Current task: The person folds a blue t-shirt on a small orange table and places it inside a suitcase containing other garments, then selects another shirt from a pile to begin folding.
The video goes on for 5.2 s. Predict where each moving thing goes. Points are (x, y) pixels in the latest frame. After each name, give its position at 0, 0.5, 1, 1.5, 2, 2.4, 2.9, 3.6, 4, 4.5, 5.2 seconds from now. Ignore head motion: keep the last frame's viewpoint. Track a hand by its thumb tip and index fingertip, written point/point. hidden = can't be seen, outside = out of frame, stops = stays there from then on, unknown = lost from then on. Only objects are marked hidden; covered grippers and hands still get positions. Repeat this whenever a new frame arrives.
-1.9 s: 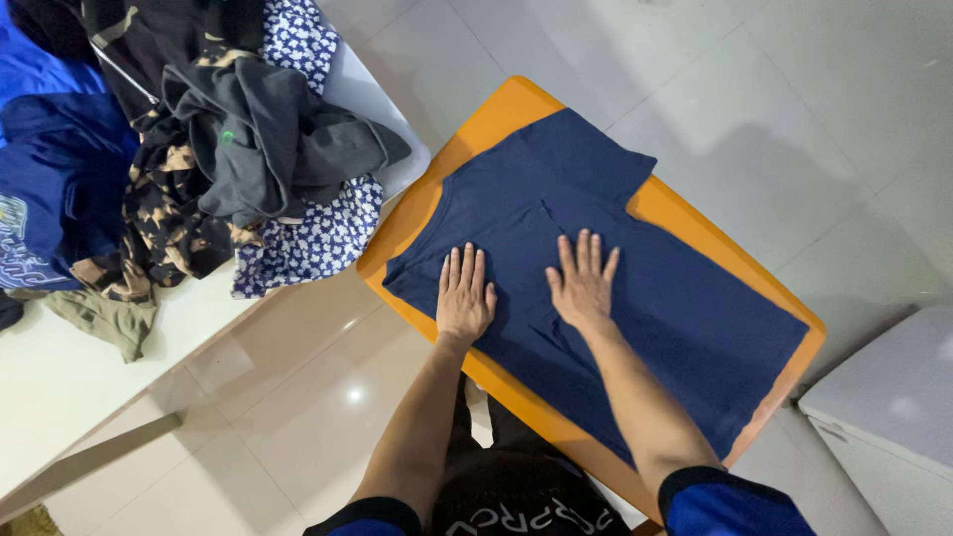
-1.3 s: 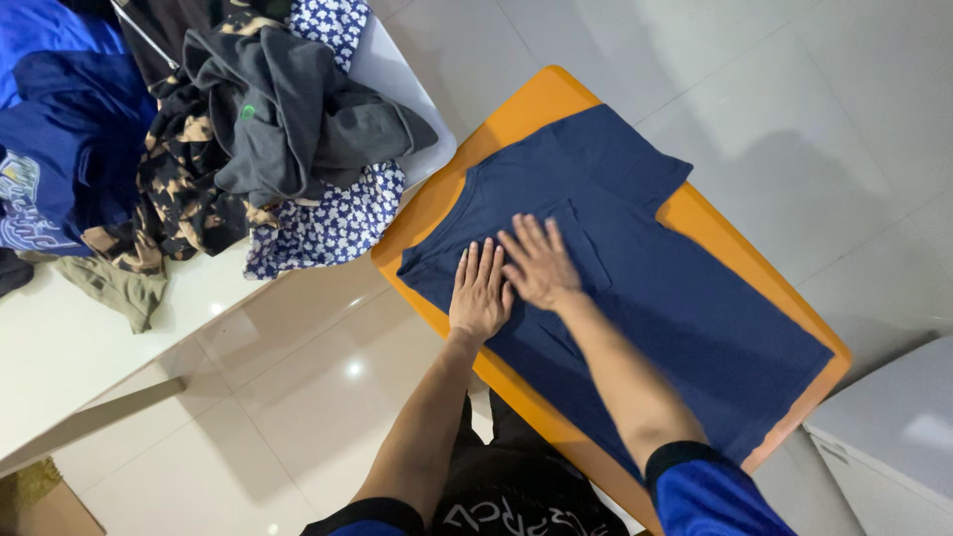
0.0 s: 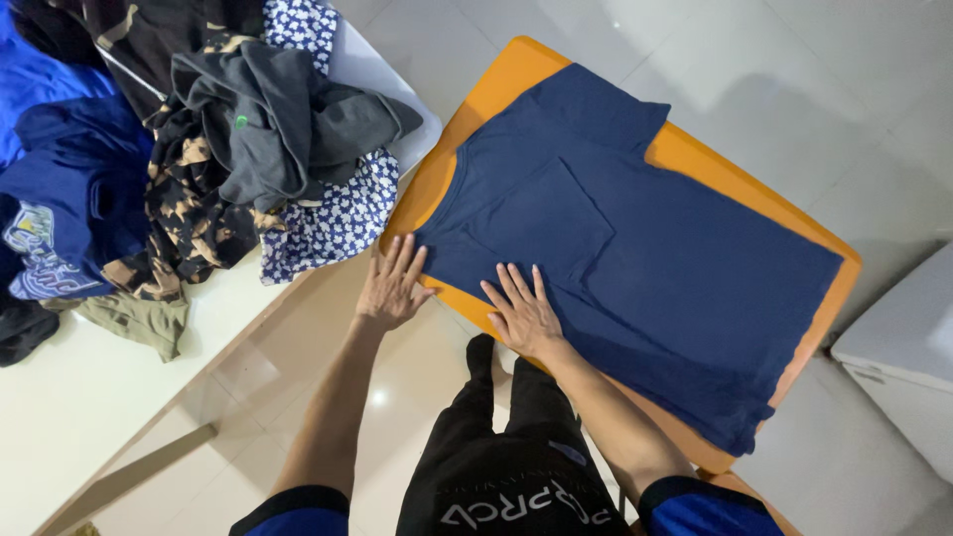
navy blue t-shirt: (625, 253) (613, 254) (629, 252) (638, 262) (637, 256) (637, 259) (639, 262) (623, 255) (619, 251) (616, 253) (602, 249)
left hand: (436, 290)/(421, 246) (471, 311)/(474, 269) (465, 301)/(470, 264) (536, 302)/(558, 293) (610, 328)/(612, 305) (620, 327)/(612, 303) (583, 344)/(586, 335) (424, 245)/(394, 237) (422, 231)/(406, 237) (410, 240)/(396, 245) (532, 246)/(540, 245)
right hand: (491, 314)/(484, 279) (539, 342)/(557, 313) (690, 415)/(720, 402) (776, 420)/(796, 396) (781, 421)/(784, 420) (782, 411)/(788, 410) (749, 400)/(768, 390) (743, 413)/(769, 415) (739, 408)/(752, 423) (743, 415)/(774, 424) (592, 226)/(594, 210)

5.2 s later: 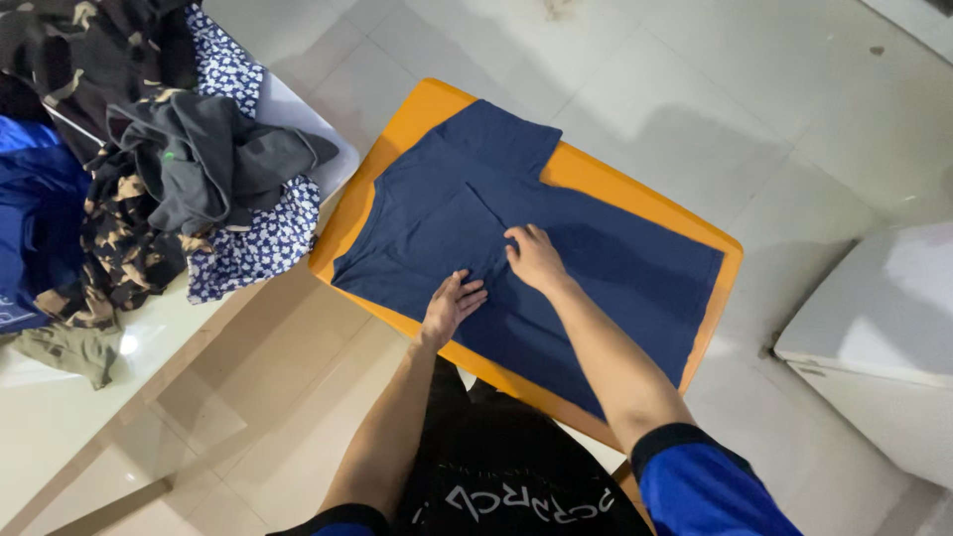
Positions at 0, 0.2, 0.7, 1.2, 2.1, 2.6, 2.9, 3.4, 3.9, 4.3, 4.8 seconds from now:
navy blue t-shirt: (521, 268) (522, 264) (525, 270) (526, 273) (523, 270) (524, 266) (525, 265) (525, 258) (529, 253) (534, 253) (527, 267)
left hand: (454, 272)/(467, 271) (449, 272)/(464, 270) (441, 272)/(467, 276) (409, 282)/(411, 276) (460, 269)/(451, 251) (443, 270)/(425, 237) (432, 259)/(398, 228) (429, 176)/(423, 158) (453, 129)/(448, 102) (455, 114)/(449, 113) (427, 126)/(423, 121)
right hand: (509, 248)/(509, 234) (495, 236)/(497, 219) (468, 244)/(470, 228) (467, 309)/(448, 291) (437, 311)/(437, 270) (466, 310)/(478, 274) (500, 311)/(518, 279) (673, 265)/(683, 240) (696, 240)/(700, 214) (698, 242)/(702, 228) (703, 281)/(707, 270)

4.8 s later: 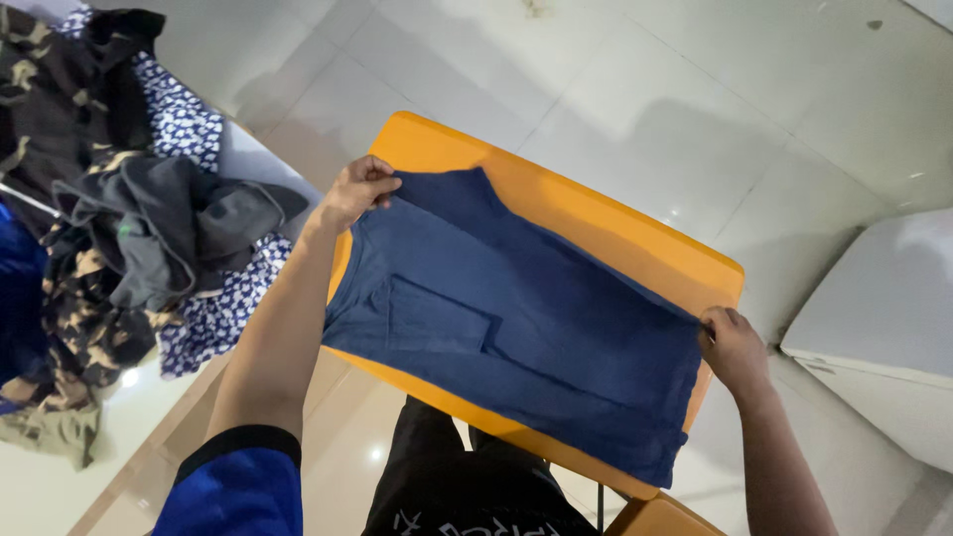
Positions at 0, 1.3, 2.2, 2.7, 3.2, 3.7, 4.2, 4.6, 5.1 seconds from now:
navy blue t-shirt: (514, 328) (488, 355) (466, 363) (472, 371) (473, 362) (469, 353) (472, 350) (473, 354) (478, 360)
left hand: (397, 182)/(392, 176) (372, 287)/(364, 273) (356, 326)/(353, 319) (330, 352)/(337, 336) (292, 267)/(298, 256) (344, 224)/(316, 219) (340, 218)/(330, 219) (340, 235)/(331, 230) (456, 334)/(465, 327)
right hand: (701, 331)/(705, 319) (454, 290)/(465, 268) (456, 342)/(438, 316) (430, 411)/(414, 384) (481, 367)/(475, 351) (632, 379)/(649, 369) (633, 375)/(653, 371) (640, 392)/(655, 372) (651, 404)/(653, 393)

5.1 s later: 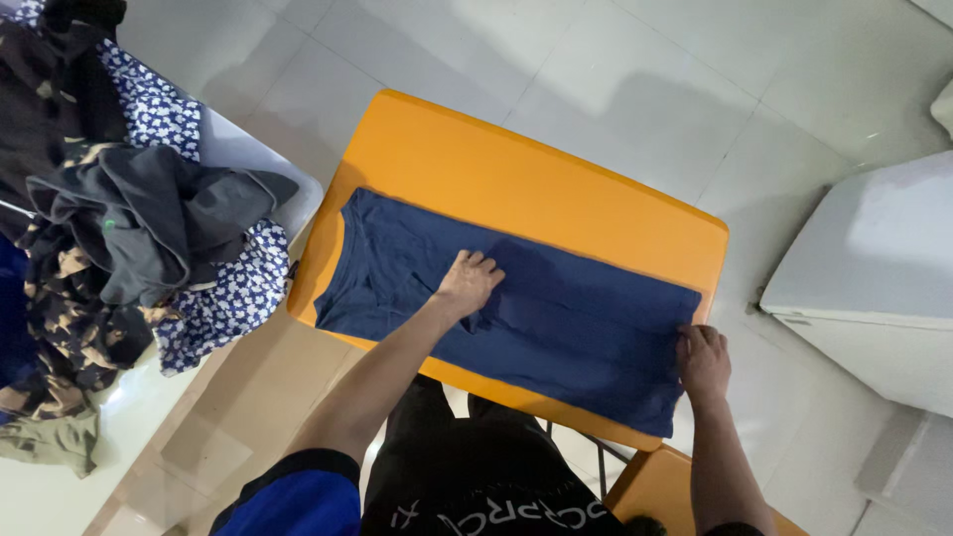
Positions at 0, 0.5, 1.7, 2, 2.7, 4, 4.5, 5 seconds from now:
left hand: (487, 284)/(495, 277) (479, 291)/(488, 280) (538, 288)/(540, 259) (428, 246)/(431, 228) (417, 235)/(396, 198) (396, 308)/(394, 273) (384, 334)/(388, 318) (391, 351)/(392, 330)
right hand: (682, 338)/(683, 327) (691, 350)/(695, 337) (675, 309)/(708, 293) (602, 267)/(625, 246) (484, 246)/(491, 211) (413, 314)/(414, 272) (439, 350)/(428, 324) (444, 315)/(438, 288)

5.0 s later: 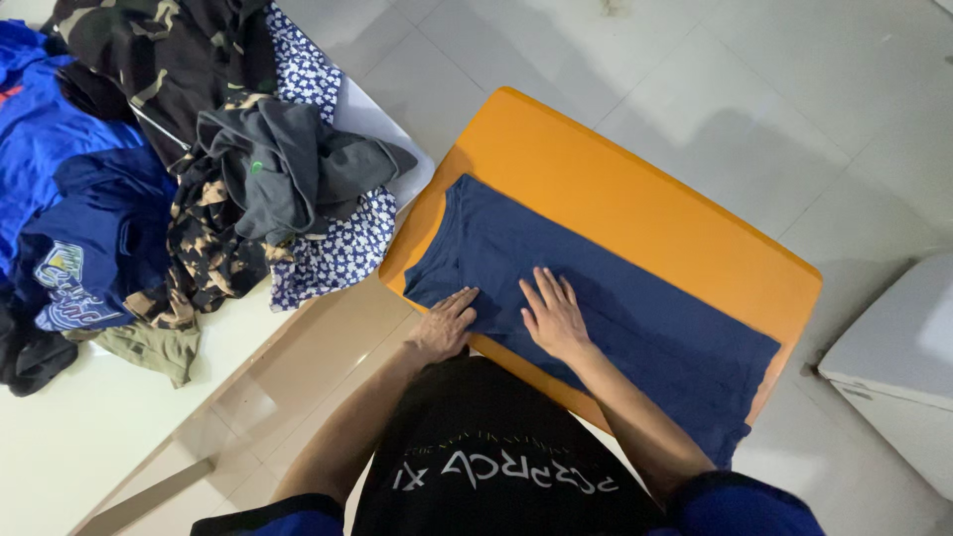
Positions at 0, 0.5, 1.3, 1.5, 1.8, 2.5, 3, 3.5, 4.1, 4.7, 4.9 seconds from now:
left hand: (466, 334)/(470, 315) (471, 321)/(469, 304) (487, 263)/(482, 251) (484, 263)/(477, 256) (489, 240)/(477, 243) (502, 223)/(498, 213) (509, 276)/(504, 234) (516, 293)/(512, 252) (590, 344)/(596, 328) (629, 410)/(638, 398) (644, 432)/(651, 416)
right hand: (526, 310)/(525, 284) (526, 356)/(532, 329) (518, 323)/(523, 309) (521, 321)/(524, 309) (545, 287)/(548, 285) (567, 256)/(577, 242) (533, 271)/(557, 241) (580, 300)/(607, 279) (722, 424)/(731, 412) (735, 435)/(775, 443) (728, 442)/(767, 454)

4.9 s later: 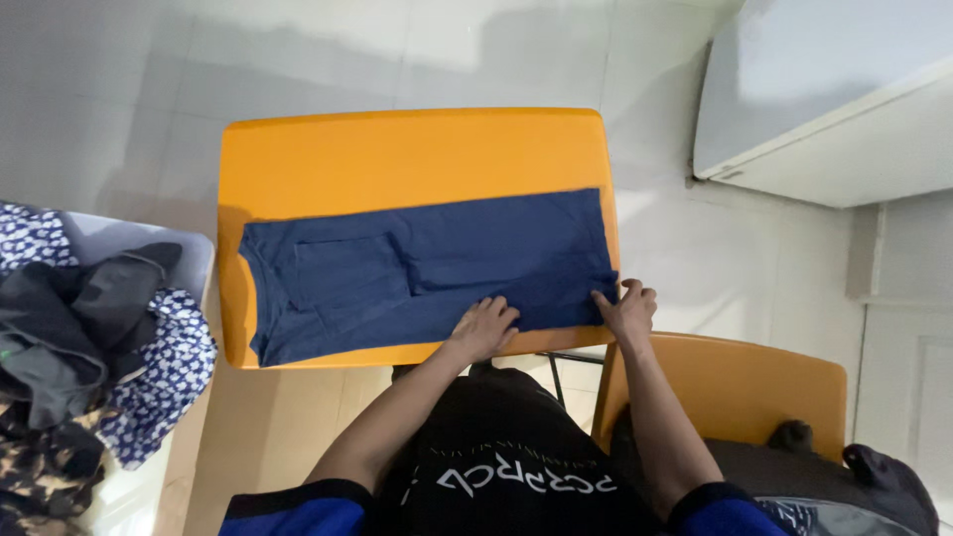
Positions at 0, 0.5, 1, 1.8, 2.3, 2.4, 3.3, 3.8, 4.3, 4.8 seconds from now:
navy blue t-shirt: (432, 274) (441, 279) (444, 285) (408, 274) (391, 272) (388, 271) (373, 244) (360, 247) (366, 261) (370, 256)
left hand: (513, 337)/(514, 320) (581, 344)/(589, 313) (600, 305)/(588, 289) (524, 314)/(504, 284) (420, 322)/(388, 306) (400, 312)/(366, 297) (367, 262)/(354, 236) (382, 331)/(365, 315) (349, 330)/(342, 331) (411, 371)/(409, 373)
right hand: (593, 297)/(629, 286) (595, 305)/(611, 305) (629, 255)/(609, 266) (517, 240)/(520, 216) (460, 240)/(456, 230) (469, 223)/(463, 213) (485, 291)/(484, 281) (427, 278)/(412, 267) (435, 262)/(435, 252) (475, 290)/(494, 278)

